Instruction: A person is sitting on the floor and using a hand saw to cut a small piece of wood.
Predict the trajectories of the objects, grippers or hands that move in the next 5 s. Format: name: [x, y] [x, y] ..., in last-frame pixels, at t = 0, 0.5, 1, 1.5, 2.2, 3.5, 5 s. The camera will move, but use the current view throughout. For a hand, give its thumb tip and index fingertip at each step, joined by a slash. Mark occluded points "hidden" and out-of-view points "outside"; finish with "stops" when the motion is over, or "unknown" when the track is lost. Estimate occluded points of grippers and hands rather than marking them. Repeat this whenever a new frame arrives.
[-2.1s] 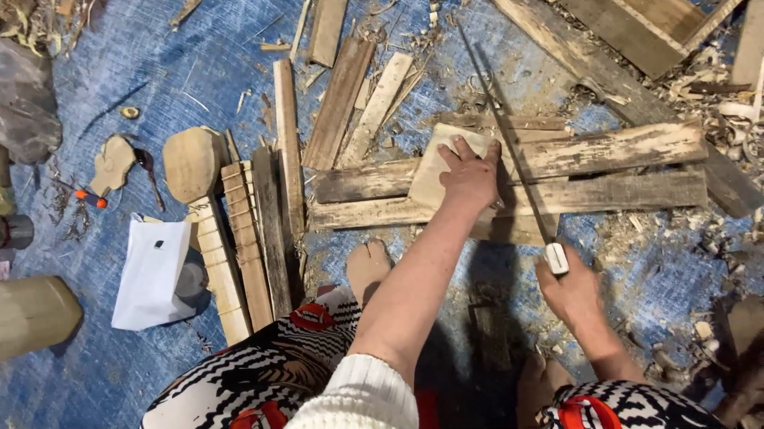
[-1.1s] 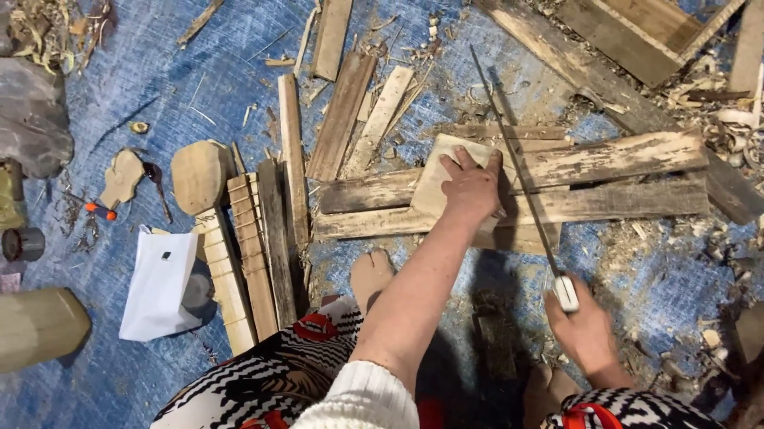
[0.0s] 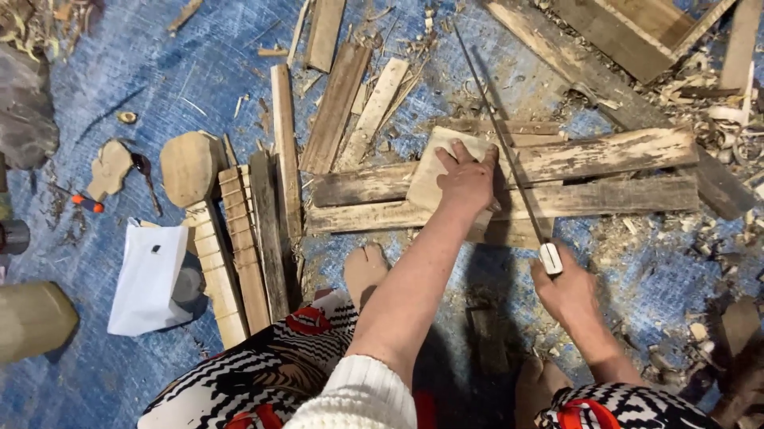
hand saw with white handle: [510, 161] [515, 170] [523, 184] [526, 195] [519, 174] stops
left hand: [485, 192]/[493, 147] [490, 194]/[489, 143] [499, 203]/[489, 147] [498, 199]/[491, 147] [498, 199]/[495, 152] [486, 216]/[483, 153] [479, 195]/[492, 154]
right hand: [540, 269]/[553, 253] [545, 287]/[559, 263] [544, 284]/[557, 264] [549, 296]/[563, 278] [538, 280]/[555, 261] [536, 278]/[551, 256] [540, 285]/[555, 261]

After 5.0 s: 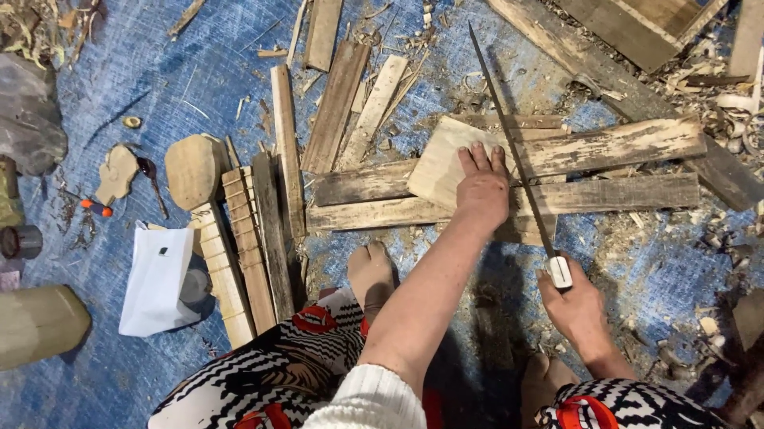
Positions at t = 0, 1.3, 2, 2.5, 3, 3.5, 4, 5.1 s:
hand saw with white handle: [521, 169] [522, 173] [524, 167] [520, 161] [524, 179] [530, 187] [521, 173] [530, 187]
left hand: [484, 192]/[497, 150] [487, 194]/[495, 150] [495, 188]/[499, 153] [497, 191]/[497, 152] [484, 205]/[493, 158] [496, 196]/[497, 159] [492, 192]/[499, 157] [496, 203]/[496, 143]
right hand: [549, 283]/[563, 257] [547, 283]/[562, 263] [551, 282]/[565, 257] [539, 269]/[555, 250] [548, 276]/[566, 258] [553, 295]/[568, 273] [544, 278]/[558, 257] [559, 298]/[570, 272]

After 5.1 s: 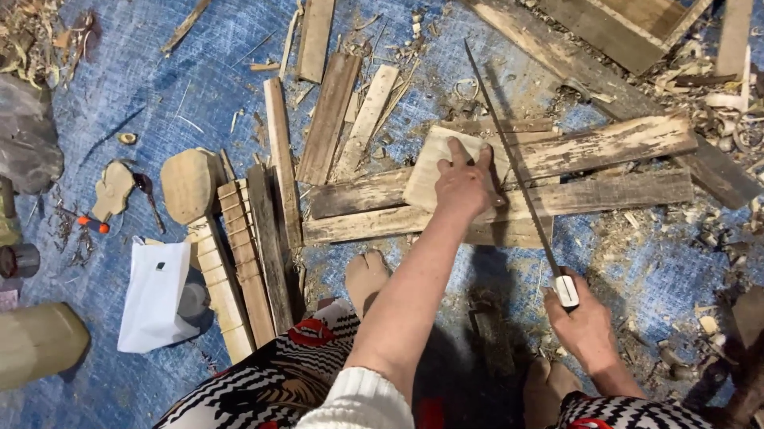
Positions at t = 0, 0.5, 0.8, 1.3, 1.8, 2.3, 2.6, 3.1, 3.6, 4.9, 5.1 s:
hand saw with white handle: [523, 187] [520, 180] [525, 188] [519, 177] [510, 166] [509, 161] [518, 180] [518, 181] [509, 158] [514, 161] [519, 173]
right hand: [553, 298]/[564, 270] [554, 291]/[569, 268] [558, 296]/[573, 273] [546, 288]/[561, 268] [541, 274]/[553, 254] [544, 267]/[558, 244] [544, 286]/[559, 265] [543, 290]/[557, 271] [536, 263]/[549, 246] [537, 267]/[555, 247] [540, 284]/[556, 262]

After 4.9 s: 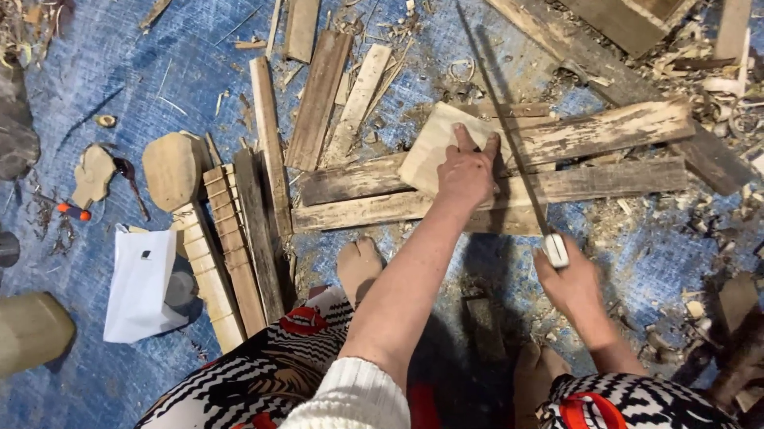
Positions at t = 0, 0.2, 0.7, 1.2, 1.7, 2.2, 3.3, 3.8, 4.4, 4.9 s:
hand saw with white handle: [513, 148] [518, 161] [519, 169] [517, 162] [525, 168] [518, 156] [563, 195] [533, 192] [514, 197] [517, 197]
small square wooden board: [450, 153] [453, 156] [452, 157] [453, 156] [455, 153] [453, 153] [438, 154] [445, 176] stops
left hand: [497, 186]/[492, 137] [489, 183]/[493, 135] [497, 183]/[490, 136] [492, 182]/[489, 138] [483, 183]/[481, 133] [475, 175]/[482, 133] [431, 121]/[424, 106] [462, 220]/[483, 192] [480, 169]/[459, 140] [484, 167]/[461, 138]
right hand: [537, 256]/[555, 235] [540, 273]/[556, 250] [541, 279]/[555, 259] [538, 265]/[554, 244] [552, 286]/[568, 261] [547, 272]/[563, 245] [572, 330]/[585, 306] [555, 319]/[564, 296] [547, 309]/[557, 280] [556, 310]/[569, 280]

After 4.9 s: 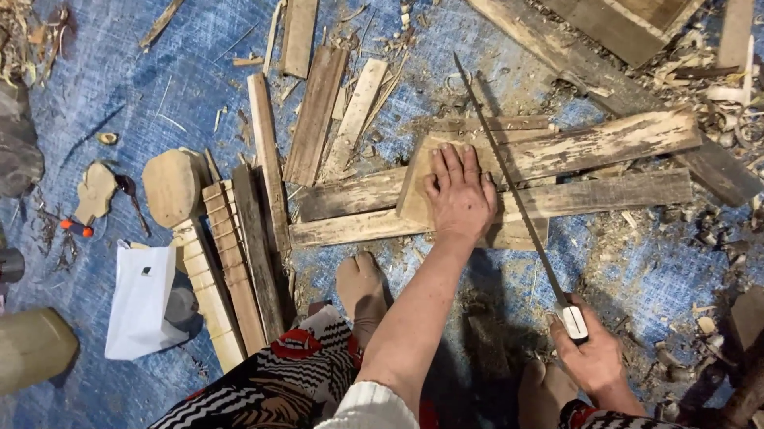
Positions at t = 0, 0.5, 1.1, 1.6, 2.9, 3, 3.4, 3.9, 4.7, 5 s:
hand saw with white handle: [521, 207] [522, 199] [511, 175] [518, 194] [520, 187] [521, 190] [525, 200] [524, 201] [517, 184] [510, 160]
left hand: [486, 179]/[463, 148] [489, 179]/[467, 149] [489, 179]/[468, 147] [487, 174]/[473, 145] [493, 174]/[473, 143] [493, 177]/[473, 146] [493, 178]/[472, 147] [488, 174]/[475, 144] [493, 174]/[477, 144] [496, 182]/[484, 148]
right hand: [559, 325]/[573, 294] [556, 326]/[570, 296] [546, 291]/[557, 262] [543, 307]/[557, 285] [547, 301]/[562, 275] [548, 308]/[565, 283] [550, 314]/[568, 287] [544, 315]/[562, 290] [544, 294]/[559, 269] [541, 278]/[555, 255]

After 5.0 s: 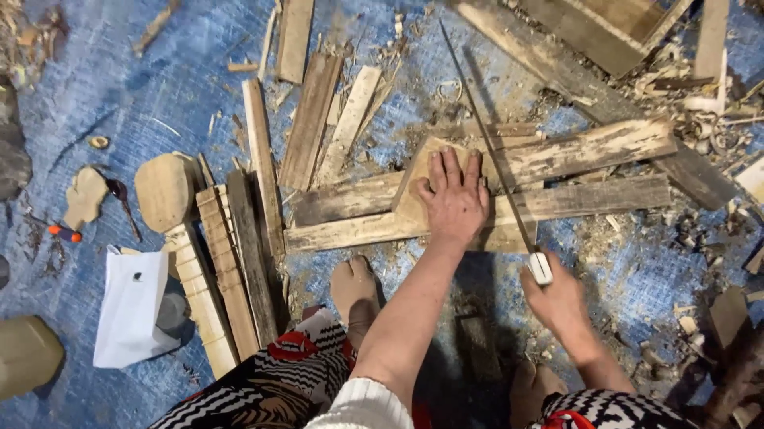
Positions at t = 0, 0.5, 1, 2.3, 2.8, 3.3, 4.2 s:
hand saw with white handle: [497, 166] [500, 181] [513, 208] [511, 194] [506, 188] [505, 189] [522, 216]
right hand: [529, 279]/[542, 256] [534, 295]/[547, 267] [552, 324]/[562, 298] [547, 303]/[561, 278] [529, 297]/[543, 277] [534, 299]/[549, 278] [550, 333]/[562, 306]

